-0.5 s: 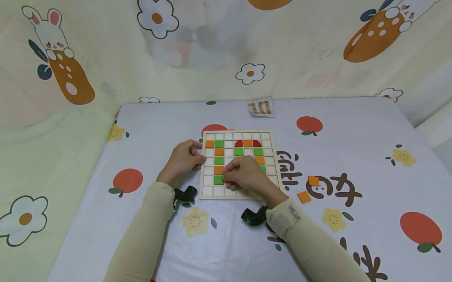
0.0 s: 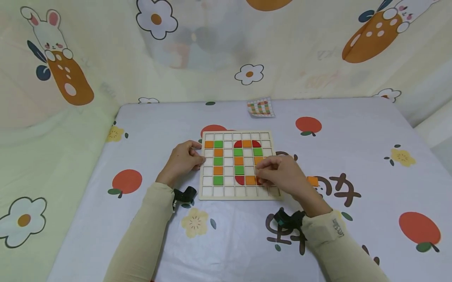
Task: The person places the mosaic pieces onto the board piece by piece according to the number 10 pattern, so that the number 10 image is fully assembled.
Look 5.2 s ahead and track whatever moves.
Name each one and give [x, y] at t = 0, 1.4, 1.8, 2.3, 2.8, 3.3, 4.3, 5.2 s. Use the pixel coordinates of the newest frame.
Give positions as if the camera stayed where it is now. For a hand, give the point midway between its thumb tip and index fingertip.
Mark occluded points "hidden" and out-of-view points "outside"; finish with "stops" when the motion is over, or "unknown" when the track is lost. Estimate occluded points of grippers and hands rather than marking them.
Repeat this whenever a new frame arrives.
orange square tile: [313, 182] [307, 181] [294, 176] [271, 173] [245, 176] [221, 178] [209, 180] [207, 180]
right hand: [263, 170] [314, 181] [302, 174] [280, 170] [255, 172] [231, 174] [219, 176] [218, 176]

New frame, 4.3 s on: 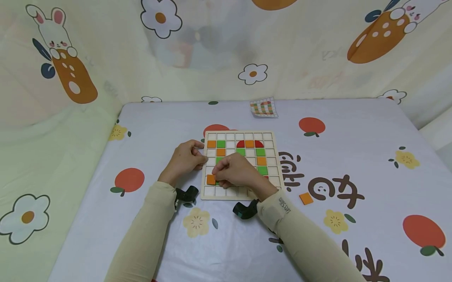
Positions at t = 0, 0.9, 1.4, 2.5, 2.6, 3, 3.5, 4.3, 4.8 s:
orange square tile: [306, 198] [306, 198] hidden [305, 199] [304, 201] [293, 194] [262, 184] [233, 179] [233, 180]
right hand: [221, 176] [220, 176] [260, 175] [309, 198] [309, 198] [299, 189] [270, 180] [243, 175] [243, 177]

